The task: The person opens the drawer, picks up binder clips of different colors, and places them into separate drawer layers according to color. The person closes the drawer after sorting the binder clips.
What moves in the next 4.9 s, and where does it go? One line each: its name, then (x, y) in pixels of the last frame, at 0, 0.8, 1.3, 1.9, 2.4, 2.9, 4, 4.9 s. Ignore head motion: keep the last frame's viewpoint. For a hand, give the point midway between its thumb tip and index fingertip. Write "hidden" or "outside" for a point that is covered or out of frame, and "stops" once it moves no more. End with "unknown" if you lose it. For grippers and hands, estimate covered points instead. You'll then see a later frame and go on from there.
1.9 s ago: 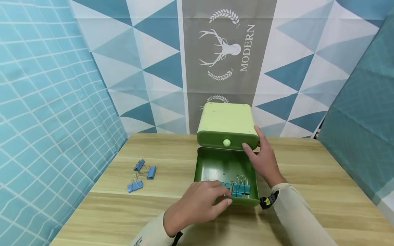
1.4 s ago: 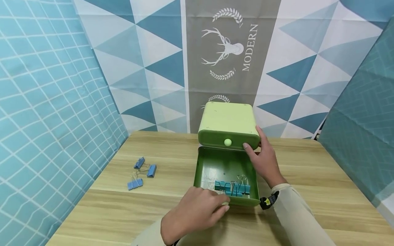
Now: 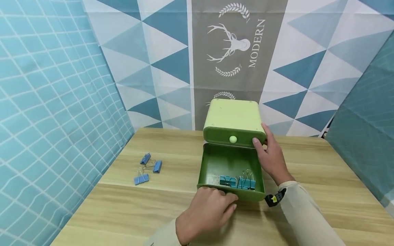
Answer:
green middle drawer: (232, 173) (234, 164) (235, 157) (236, 153) (237, 151) (242, 153) stops
left hand: (234, 204) (233, 180) (232, 170) (232, 164) (233, 160) (233, 158) (233, 142) (234, 156)
right hand: (257, 132) (257, 132) (258, 131) (258, 131) (258, 131) (258, 130) (259, 124) (255, 122)

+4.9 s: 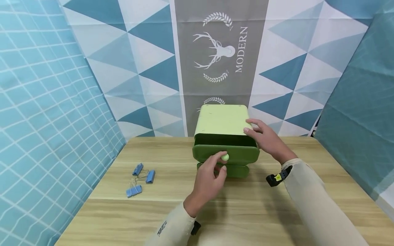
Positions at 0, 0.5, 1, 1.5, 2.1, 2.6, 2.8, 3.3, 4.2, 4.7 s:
green top drawer: (225, 149) (227, 154) (227, 158) stops
left hand: (224, 161) (224, 173) (224, 183) (223, 185) (221, 196) (211, 198) (204, 194) (194, 186) (173, 175) (160, 171)

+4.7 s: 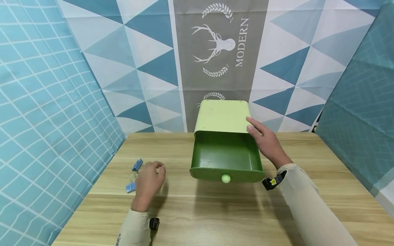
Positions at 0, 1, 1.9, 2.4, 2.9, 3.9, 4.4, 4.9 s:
blue binder clip: (150, 171) (152, 170) (154, 171) (158, 169) (161, 174) (162, 176) (161, 177) (164, 170)
left hand: (159, 168) (150, 169) (153, 170) (155, 170) (154, 170) (159, 182) (156, 180) (158, 176)

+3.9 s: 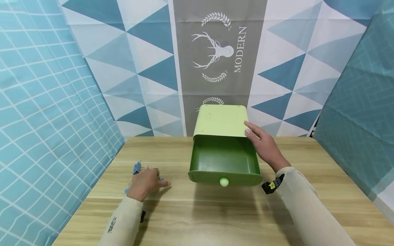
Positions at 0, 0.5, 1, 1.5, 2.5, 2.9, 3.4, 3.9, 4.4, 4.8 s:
blue binder clip: (161, 180) (160, 180) (163, 173) (165, 169) (167, 155) (171, 153) (182, 145) (199, 150) (212, 156) (218, 159)
left hand: (158, 185) (155, 184) (157, 180) (161, 173) (163, 158) (167, 156) (179, 149) (195, 155) (208, 163) (215, 166)

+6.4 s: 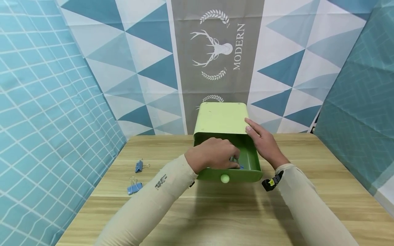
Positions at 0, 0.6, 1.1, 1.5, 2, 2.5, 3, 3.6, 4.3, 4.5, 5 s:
left hand: (234, 167) (231, 160) (215, 153) (203, 149) (186, 143) (172, 150) (155, 160) (140, 170) (133, 180) (132, 182) (130, 178)

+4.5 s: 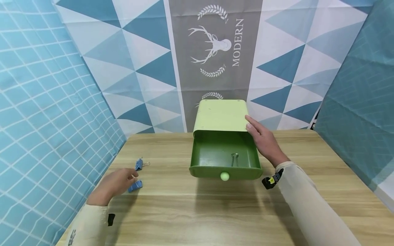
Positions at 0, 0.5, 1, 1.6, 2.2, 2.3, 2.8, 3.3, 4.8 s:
blue binder clip: (135, 185) (135, 185) (134, 185) (136, 185) (140, 185) (140, 184) (141, 182) (143, 176) (158, 162)
left hand: (132, 180) (129, 177) (128, 179) (130, 181) (131, 180) (131, 181) (132, 179) (134, 175) (147, 167)

